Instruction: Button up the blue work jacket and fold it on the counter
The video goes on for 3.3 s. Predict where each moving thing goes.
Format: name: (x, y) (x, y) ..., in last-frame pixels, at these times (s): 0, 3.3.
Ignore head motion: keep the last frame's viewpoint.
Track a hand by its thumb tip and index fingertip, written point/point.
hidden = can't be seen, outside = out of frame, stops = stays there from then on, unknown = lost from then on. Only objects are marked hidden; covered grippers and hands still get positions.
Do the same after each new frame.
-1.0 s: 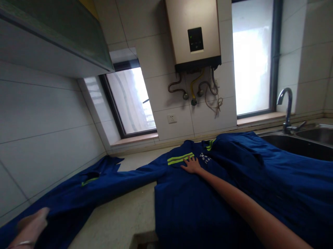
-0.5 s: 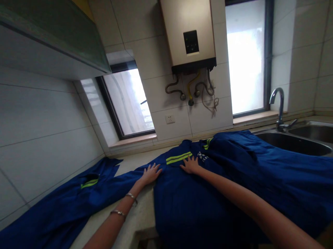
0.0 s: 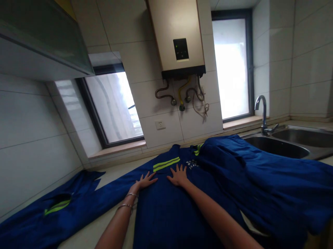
left hand: (157, 179)/(155, 173) (194, 188)/(196, 181)
right hand: (167, 176)/(172, 168) (219, 146)/(219, 148)

